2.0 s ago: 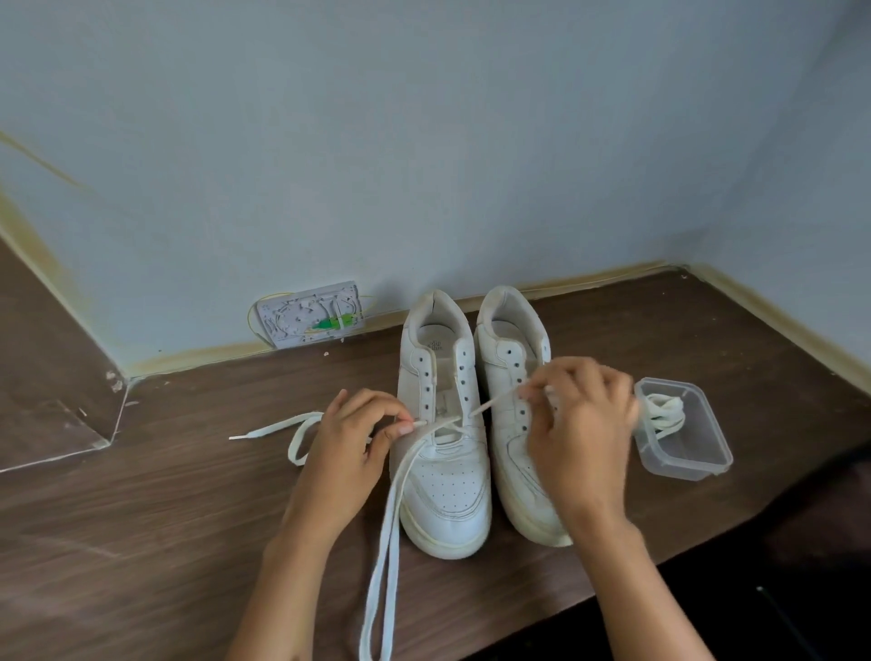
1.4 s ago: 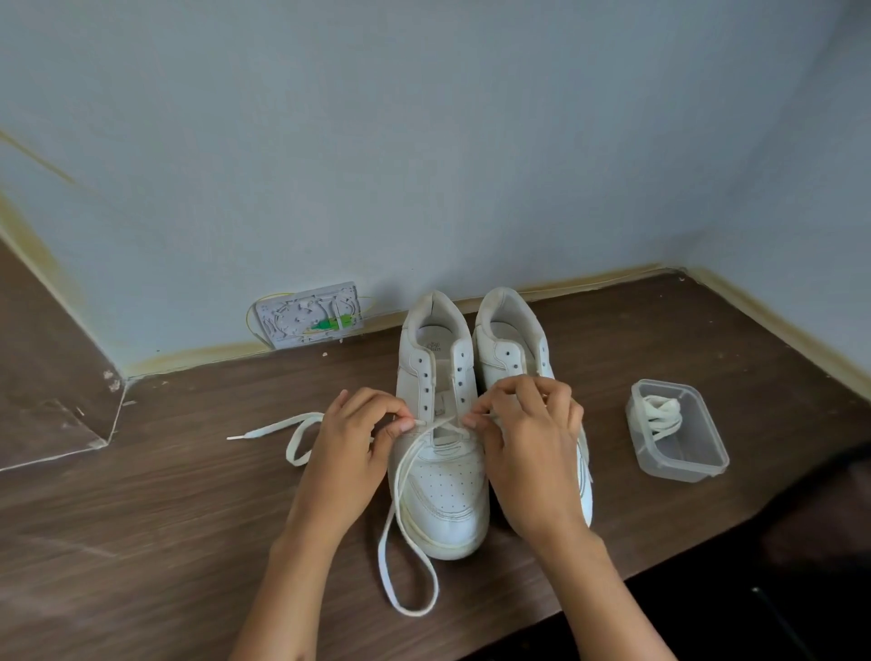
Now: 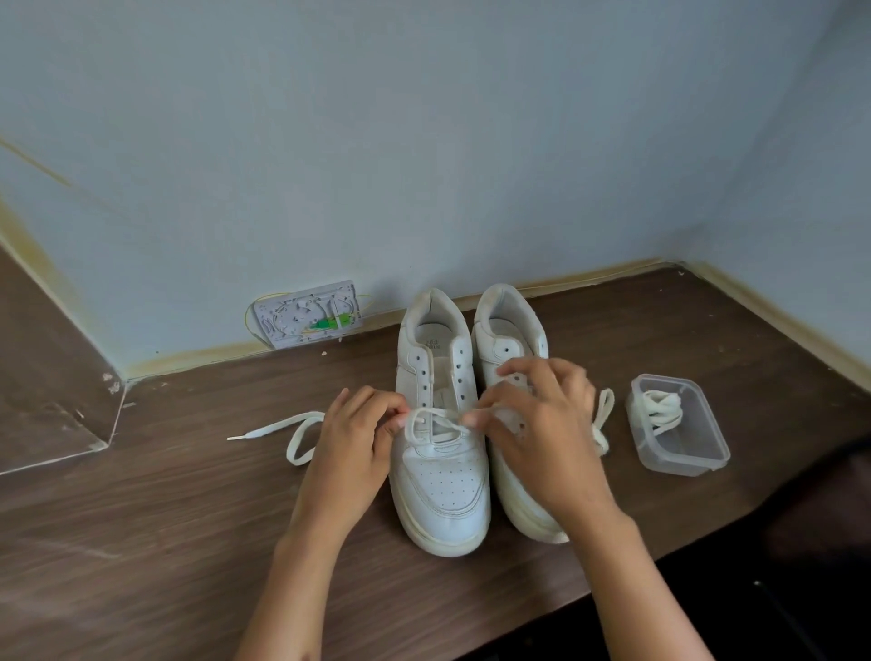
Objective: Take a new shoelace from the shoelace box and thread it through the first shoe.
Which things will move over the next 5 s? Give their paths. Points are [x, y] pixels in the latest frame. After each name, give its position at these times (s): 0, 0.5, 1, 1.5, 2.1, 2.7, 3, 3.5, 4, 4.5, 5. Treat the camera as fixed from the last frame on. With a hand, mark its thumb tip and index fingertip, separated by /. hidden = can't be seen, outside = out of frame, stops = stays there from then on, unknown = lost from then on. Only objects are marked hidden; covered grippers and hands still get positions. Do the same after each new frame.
white shoelace: [442, 420] [451, 423] [422, 437] [432, 412] [419, 435] [399, 436] [412, 409] [445, 422] [425, 393] [450, 414] [454, 406]
left hand: [394, 417]/[406, 417] [403, 415]/[407, 421] [422, 423]/[433, 424] [351, 393]/[346, 388] [347, 387]/[351, 374] [362, 381]/[365, 376] [363, 379]/[374, 378] [432, 416]/[442, 385] [339, 394]/[350, 385] [442, 405]/[452, 373] [446, 407]/[440, 404]
right hand: [468, 412]/[481, 403] [534, 384]/[538, 379] [434, 436]/[421, 424] [502, 413]/[485, 425] [499, 413]/[487, 430] [419, 429]/[418, 403] [409, 424]/[400, 419] [435, 416]/[426, 423] [494, 403]/[479, 392] [461, 402]/[460, 392] [484, 387]/[484, 368]

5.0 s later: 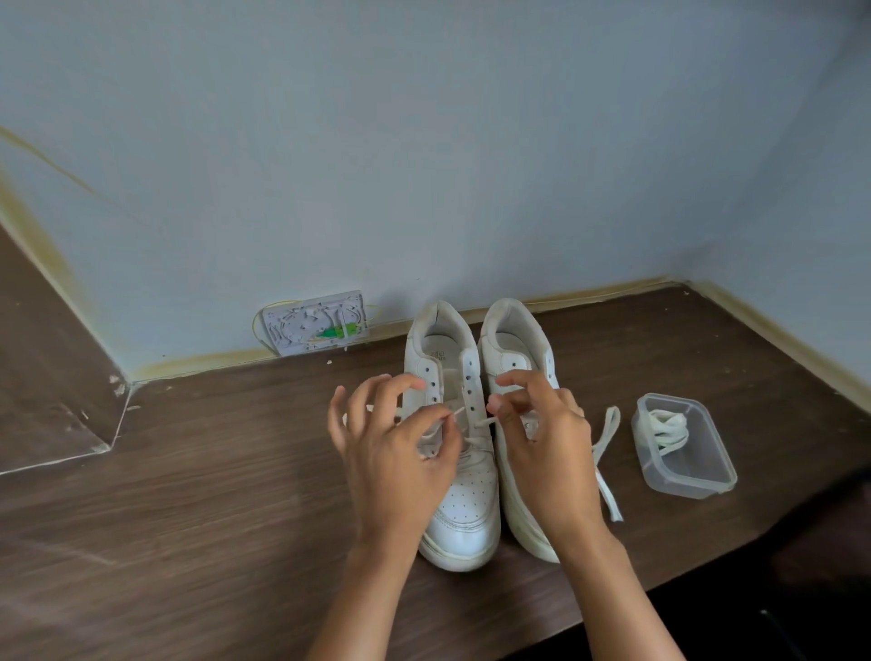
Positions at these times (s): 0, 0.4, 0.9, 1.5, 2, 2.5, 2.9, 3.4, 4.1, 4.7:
white shoelace: [460, 420] [467, 428] [491, 407] [463, 415] [455, 420] [528, 408] [477, 423] [498, 410] [501, 401] [501, 413]
left hand: [451, 420]/[446, 417] [456, 414]/[458, 401] [475, 427]/[453, 385] [509, 526]/[508, 468] [504, 525]/[507, 478] [505, 526]/[514, 477] [501, 523]/[502, 490] [502, 510]/[511, 476] [510, 450]/[523, 421] [506, 446]/[475, 395]
right hand: [491, 401]/[491, 382] [482, 413]/[474, 396] [559, 387]/[553, 378] [512, 408]/[507, 404] [492, 413]/[491, 396] [644, 378]/[646, 373] [486, 412]/[482, 409] [509, 403]/[513, 390] [502, 417]/[492, 377] [511, 396]/[503, 361]

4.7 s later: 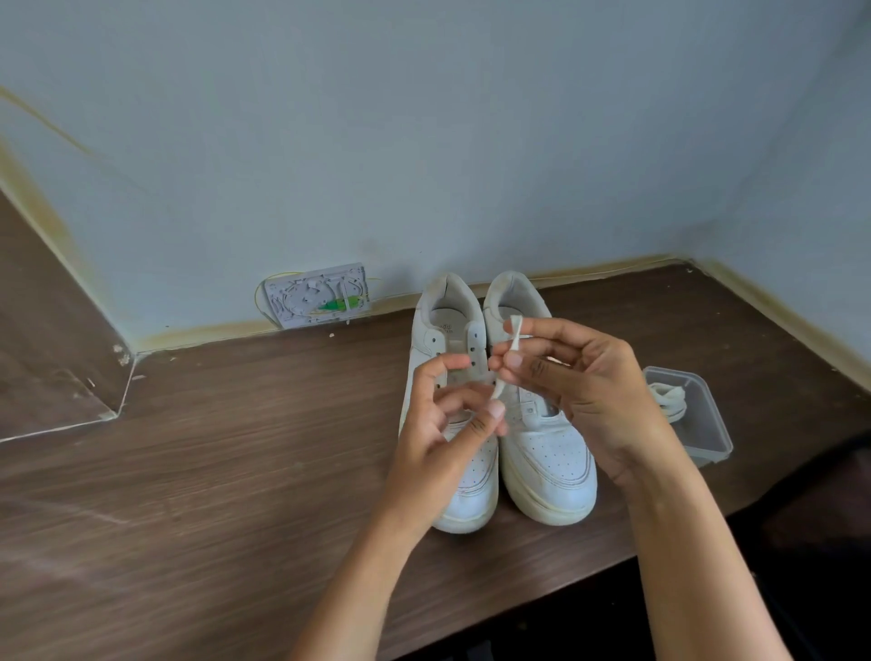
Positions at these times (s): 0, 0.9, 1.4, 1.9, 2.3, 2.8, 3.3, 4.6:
white shoelace: [504, 379] [476, 376] [529, 371] [532, 370] [460, 382] [454, 395] [473, 383] [469, 373]
left hand: [508, 410]/[478, 362] [419, 371]/[433, 364] [433, 387]/[446, 384] [431, 392]/[439, 380] [425, 385]/[418, 361] [443, 383]/[444, 356] [412, 402]/[448, 351] [421, 397]/[428, 366]
right hand: [513, 362]/[506, 328] [521, 353]/[518, 346] [438, 395]/[428, 379] [446, 394]/[435, 384] [470, 385]/[465, 353] [438, 401]/[436, 365] [483, 374]/[469, 353] [462, 365]/[459, 340]

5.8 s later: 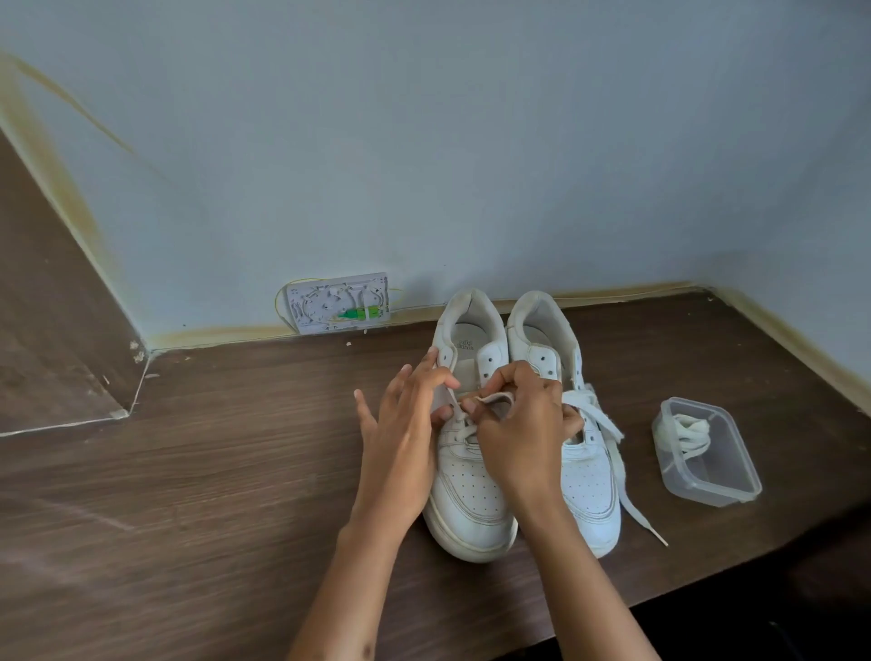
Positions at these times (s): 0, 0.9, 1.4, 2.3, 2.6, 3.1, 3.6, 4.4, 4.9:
white shoelace: [497, 398] [517, 403] [479, 406] [488, 405] [470, 406] [477, 409] [473, 407] [485, 407] [512, 404]
left hand: [435, 421]/[452, 383] [452, 404]/[452, 405] [314, 381]/[309, 385] [444, 399]/[437, 386] [317, 363]/[324, 361] [436, 394]/[444, 398] [450, 401]/[443, 389] [446, 398]/[451, 396] [486, 402]/[486, 382]
right hand: [467, 398]/[486, 387] [459, 493]/[457, 454] [444, 511]/[449, 453] [442, 509]/[448, 452] [438, 509]/[446, 452] [437, 510]/[442, 452] [433, 506]/[436, 454] [645, 504]/[640, 505] [584, 407]/[612, 377]

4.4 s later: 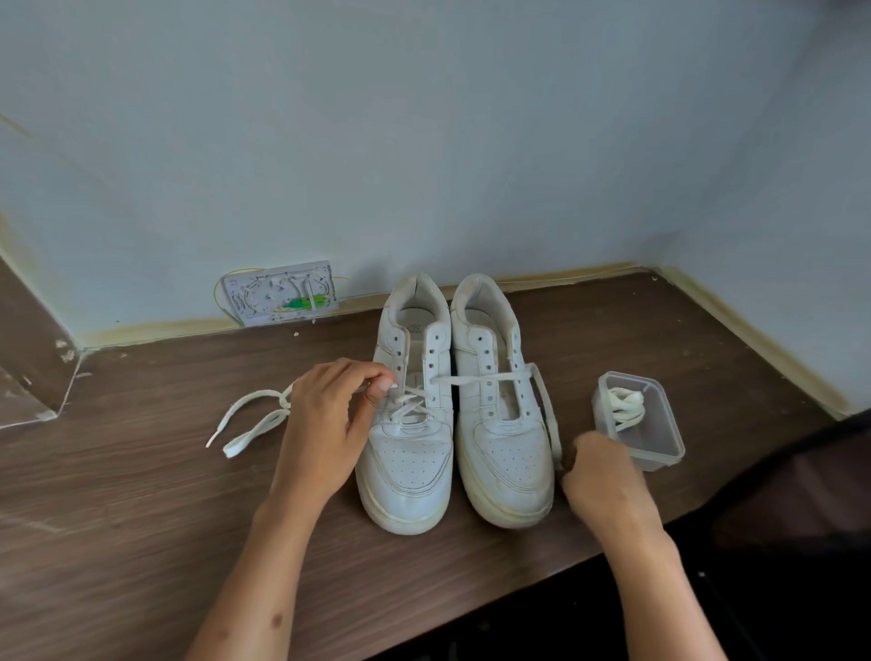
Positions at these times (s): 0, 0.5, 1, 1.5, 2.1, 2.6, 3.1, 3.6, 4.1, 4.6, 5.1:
white shoelace: [425, 388] [442, 383] [442, 385] [420, 392] [421, 395] [414, 395] [406, 398] [421, 391] [411, 389] [379, 382] [358, 371]
left hand: [382, 381]/[389, 379] [418, 383]/[420, 363] [422, 380]/[426, 379] [384, 377]/[411, 341] [386, 388]/[408, 361] [396, 395]/[405, 360] [388, 400]/[397, 358] [364, 366]/[372, 364] [390, 375]/[382, 368] [324, 350]/[308, 334] [217, 344]/[224, 347]
right hand: [580, 473]/[574, 474] [509, 382]/[537, 352] [468, 391]/[494, 362] [441, 400]/[435, 381] [442, 400]/[435, 383] [428, 385]/[423, 374] [404, 381]/[402, 368] [412, 453]/[409, 439] [393, 459]/[428, 414] [389, 463]/[426, 407] [386, 462]/[425, 403]

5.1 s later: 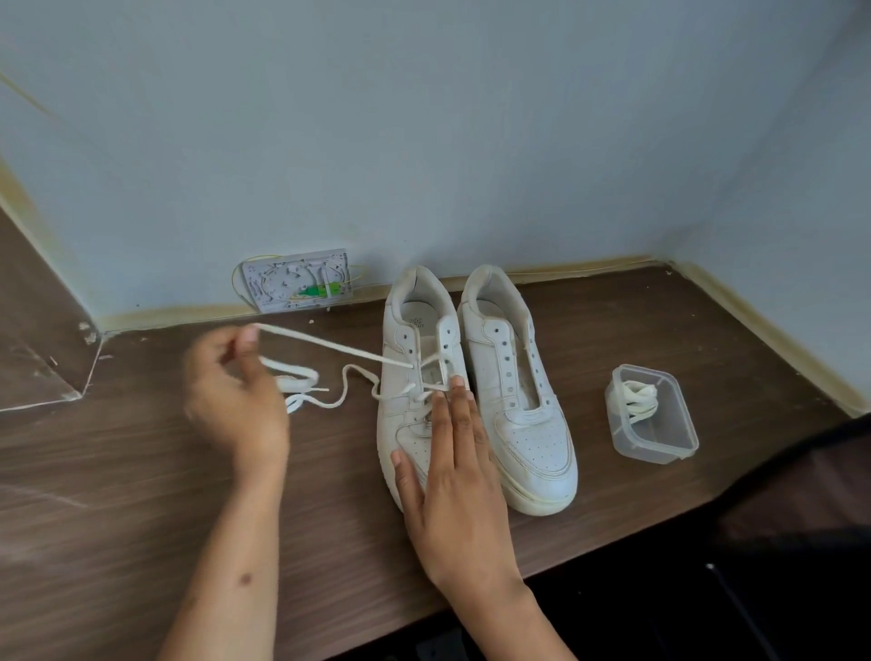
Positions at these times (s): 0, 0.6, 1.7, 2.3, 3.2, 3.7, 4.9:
white shoelace: [374, 358] [394, 372] [364, 397] [419, 388] [359, 381] [421, 417] [432, 388]
left hand: [239, 329]/[244, 332] [385, 357]/[379, 361] [368, 409]/[367, 405] [423, 380]/[424, 370] [269, 322]/[262, 322] [438, 386]/[444, 368] [426, 358]/[425, 353]
right hand: [403, 448]/[441, 391] [404, 447]/[440, 396] [409, 437]/[433, 391] [409, 401]/[398, 409] [423, 414]/[413, 417] [440, 397]/[433, 387] [440, 360]/[449, 350]

